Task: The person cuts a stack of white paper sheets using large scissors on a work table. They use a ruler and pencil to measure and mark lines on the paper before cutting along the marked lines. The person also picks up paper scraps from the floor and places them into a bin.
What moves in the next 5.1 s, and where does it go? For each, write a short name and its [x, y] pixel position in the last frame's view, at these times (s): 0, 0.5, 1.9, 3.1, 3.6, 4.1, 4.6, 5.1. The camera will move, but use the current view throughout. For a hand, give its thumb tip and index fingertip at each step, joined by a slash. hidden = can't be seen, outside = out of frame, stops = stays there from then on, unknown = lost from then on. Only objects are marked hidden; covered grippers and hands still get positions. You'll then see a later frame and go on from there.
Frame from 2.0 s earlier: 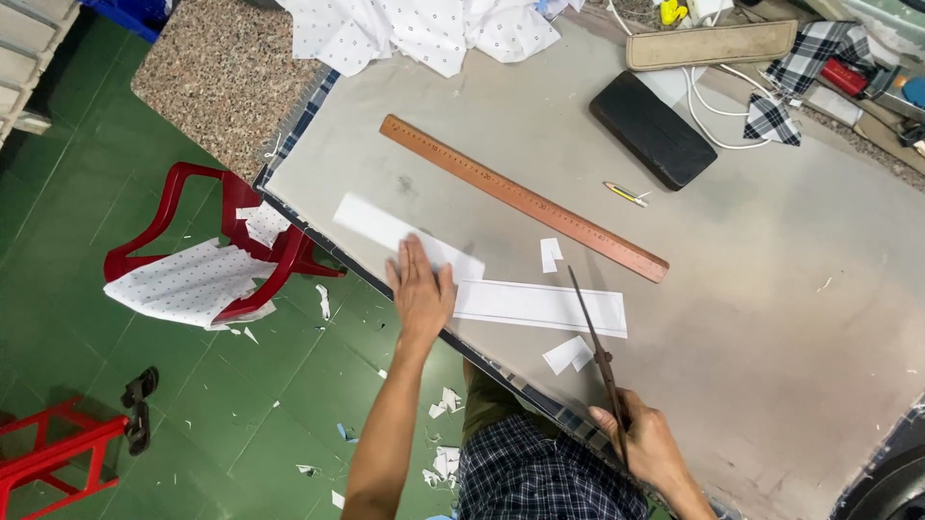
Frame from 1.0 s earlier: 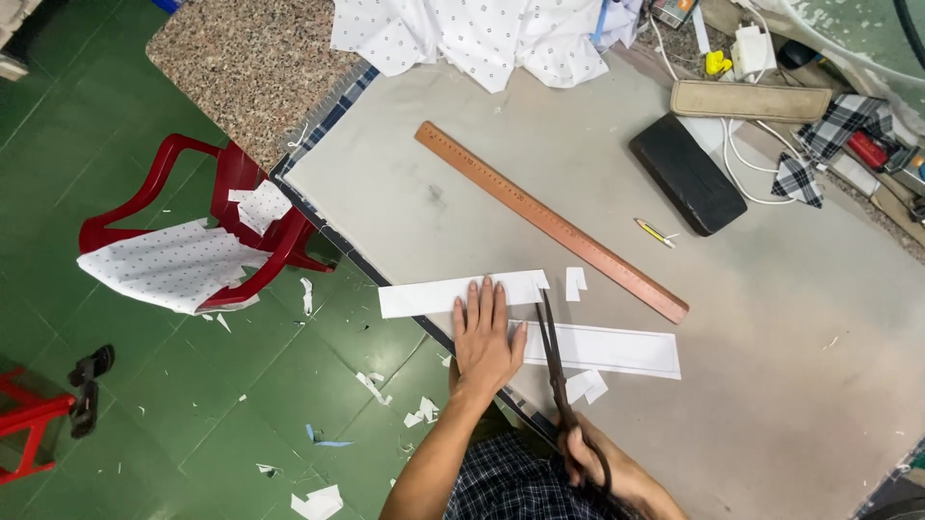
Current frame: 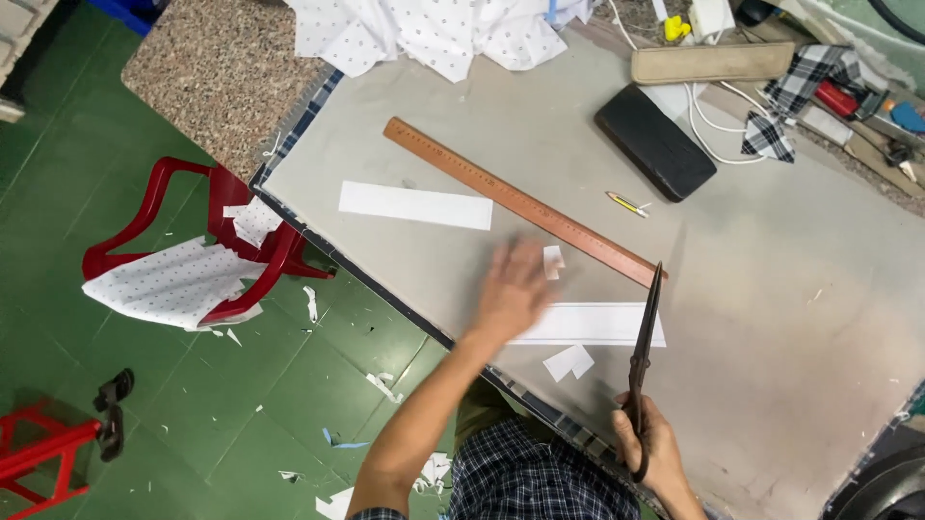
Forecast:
large dark scissors: [639, 364] [664, 369] [641, 361] [607, 430] [559, 405] [548, 391] [541, 387] [542, 384]
plain white paper strip: [415, 205] [415, 205] [421, 172] stops
white paper strip with pencil outline: [585, 324] [585, 324] [585, 324] [424, 268] [412, 267] stops
small white paper scraps: [554, 261] [280, 336] hidden hidden hidden hidden hidden hidden
left hand: [556, 293]/[575, 270] [350, 327]/[311, 330] [481, 226]/[450, 189] [492, 307]/[463, 270] [473, 304]/[449, 272] stops
right hand: [612, 416]/[613, 406] [637, 416]/[638, 410] [619, 413]/[624, 405] [617, 482]/[625, 456] [570, 454]/[563, 434] [547, 442]/[554, 435] [543, 434]/[547, 430] [542, 432]/[549, 427]

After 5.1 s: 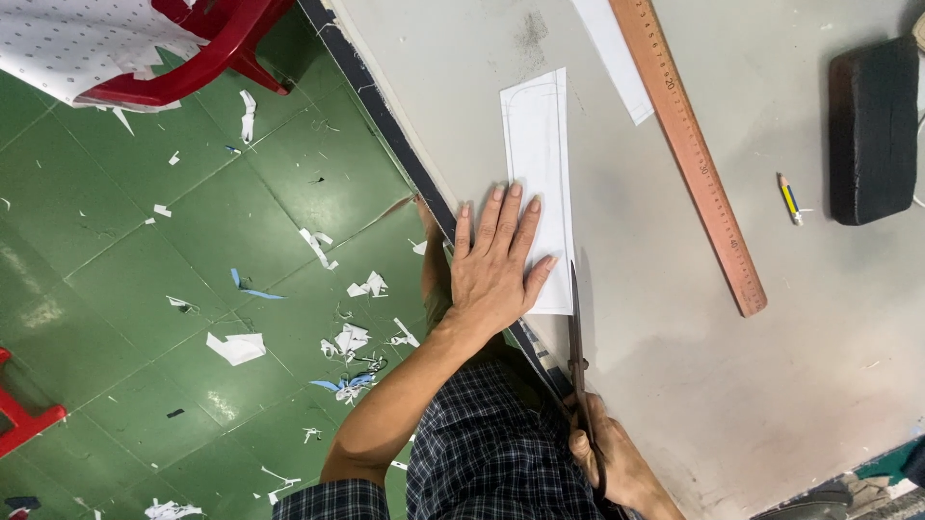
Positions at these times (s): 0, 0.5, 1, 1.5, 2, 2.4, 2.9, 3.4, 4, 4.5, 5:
large dark scissors: [578, 365] [576, 366] [576, 367] [576, 364] [578, 365] [578, 365] [577, 336] [576, 329] [577, 322] [576, 325] [577, 287]
left hand: [555, 256]/[537, 198] [556, 255]/[537, 198] [556, 254]/[538, 198] [556, 254]/[537, 198] [556, 254]/[538, 198] [556, 253]/[537, 197] [554, 253]/[535, 196] [548, 174]/[540, 106] [552, 173]/[541, 101] [553, 171]/[541, 101] [549, 166]/[542, 98]
right hand: [575, 430]/[562, 408] [572, 424]/[560, 412] [573, 430]/[559, 408] [573, 424]/[561, 409] [571, 425]/[563, 415] [570, 422]/[564, 414] [576, 400]/[562, 380] [571, 390]/[560, 376] [576, 378]/[562, 354] [569, 375]/[562, 370] [570, 348]/[564, 348]

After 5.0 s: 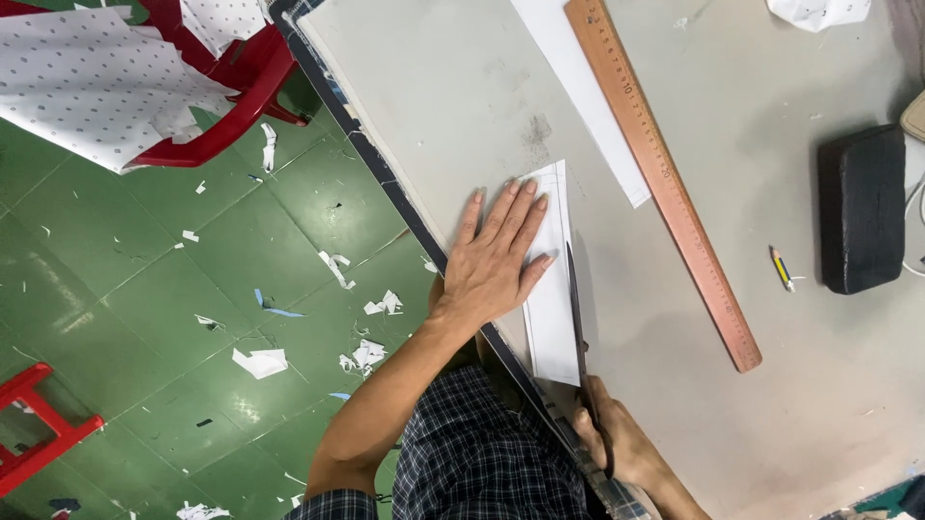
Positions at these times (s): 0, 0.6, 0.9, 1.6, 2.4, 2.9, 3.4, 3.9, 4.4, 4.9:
large dark scissors: [581, 350] [579, 335] [579, 336] [579, 336] [576, 295] [576, 296] [575, 295] [574, 277] [637, 281] [685, 302]
white paper strip with pencil outline: [548, 274] [548, 274] [546, 273] [547, 271] [543, 271] [543, 270] [544, 270] [543, 273] [546, 274] [554, 295]
right hand: [573, 412]/[569, 404] [570, 394]/[569, 393] [569, 391]/[569, 392] [566, 390]/[570, 396] [559, 355]/[566, 357] [561, 350]/[566, 358] [560, 349]/[565, 355] [564, 334]/[559, 320] [600, 332]/[612, 317] [642, 348]/[675, 340]

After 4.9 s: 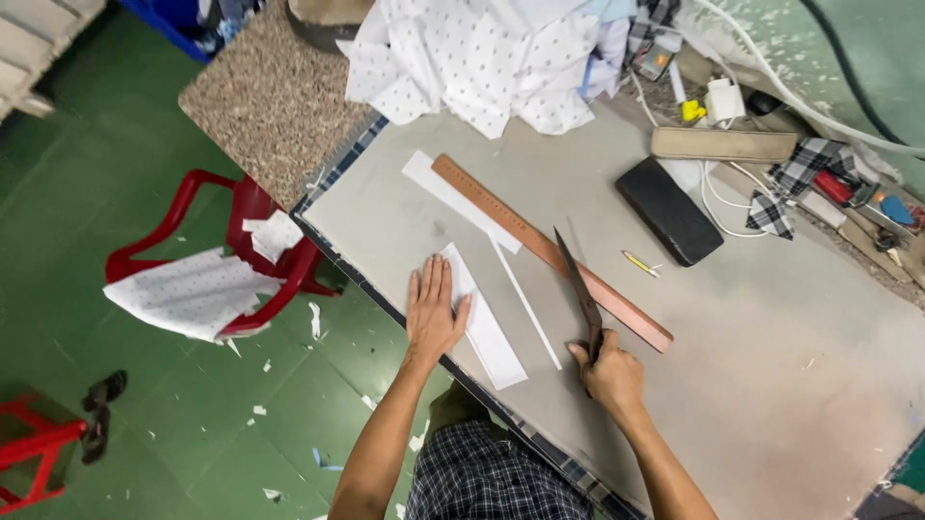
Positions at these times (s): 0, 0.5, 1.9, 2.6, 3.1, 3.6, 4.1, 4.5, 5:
large dark scissors: [590, 306] [591, 305] [603, 309] [587, 308] [596, 435] [560, 416] [549, 405] [552, 404] [557, 404]
left hand: [469, 297]/[448, 263] [493, 311]/[500, 296] [475, 336]/[471, 316] [489, 323]/[459, 289] [496, 332]/[469, 297] [490, 334]/[465, 302] stops
right hand: [571, 349]/[602, 340] [574, 347]/[604, 339] [570, 338]/[601, 353] [573, 353]/[603, 347] [618, 483]/[615, 472] [570, 462]/[564, 450] [553, 451]/[557, 446] [557, 446]/[564, 448] [561, 447]/[572, 453]

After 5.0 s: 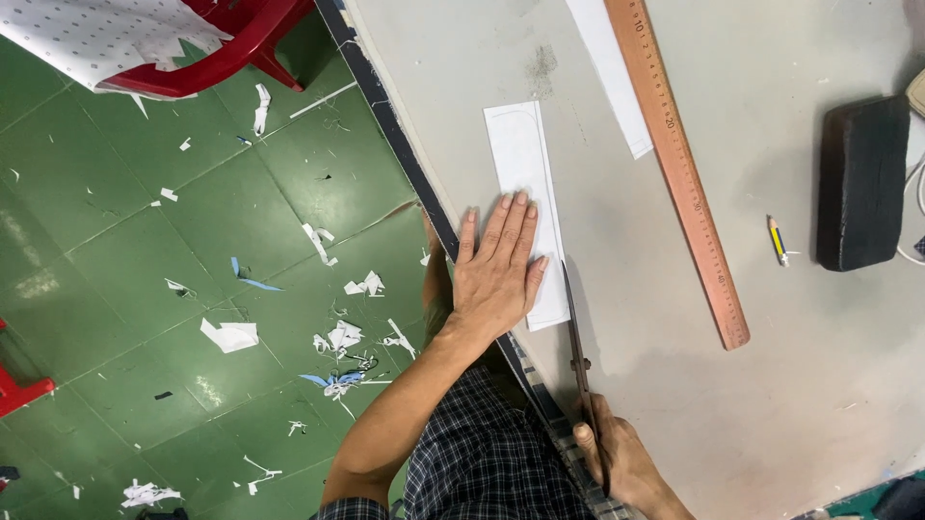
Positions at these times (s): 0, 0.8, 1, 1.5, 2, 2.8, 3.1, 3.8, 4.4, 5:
large dark scissors: [581, 365] [587, 366] [577, 329] [575, 327] [575, 325] [576, 328] [574, 299] [569, 277] stops
left hand: [546, 257]/[535, 204] [547, 257]/[535, 204] [549, 258]/[534, 204] [529, 190]/[520, 127] [537, 195]/[522, 125] [537, 194]/[522, 123] stops
right hand: [578, 425]/[574, 419] [585, 426]/[572, 395] [576, 392]/[566, 383] [572, 387]/[564, 384] [574, 382]/[561, 364] [573, 381]/[567, 381] [567, 357]/[560, 354] [560, 336]/[558, 333] [560, 330]/[559, 323] [558, 332]/[561, 339]

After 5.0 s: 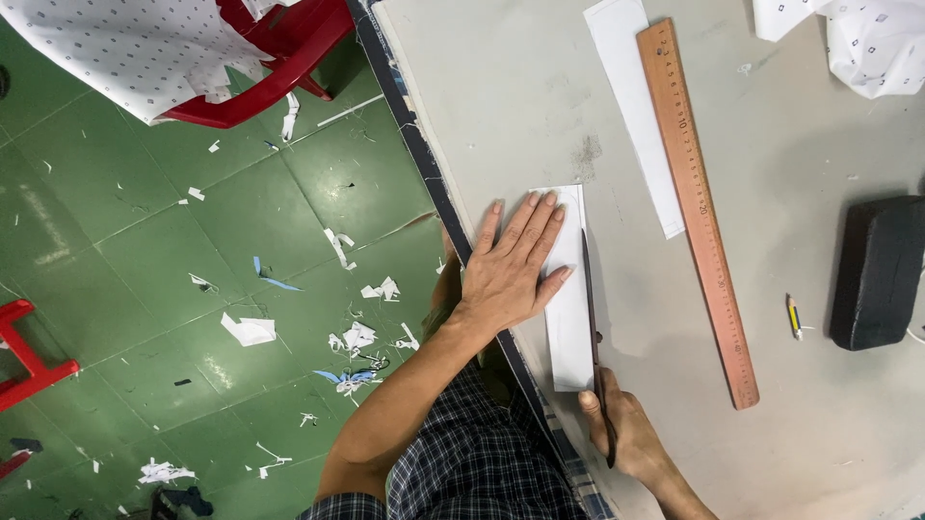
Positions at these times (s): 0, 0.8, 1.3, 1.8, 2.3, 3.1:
large dark scissors: [596, 339] [592, 304] [592, 298] [645, 354] [641, 359] [685, 392]
white paper strip with pencil outline: [564, 289] [563, 289] [566, 291] [581, 316] [565, 307] [621, 352]
left hand: [571, 268]/[563, 206] [572, 269]/[562, 205] [572, 269]/[561, 205] [586, 287]/[569, 220] [567, 336]/[606, 294] [647, 364]/[665, 364]
right hand: [582, 393]/[582, 392] [579, 361]/[580, 351] [580, 354]/[579, 350] [620, 404]/[638, 386] [606, 399]/[641, 394] [642, 410]/[661, 411]

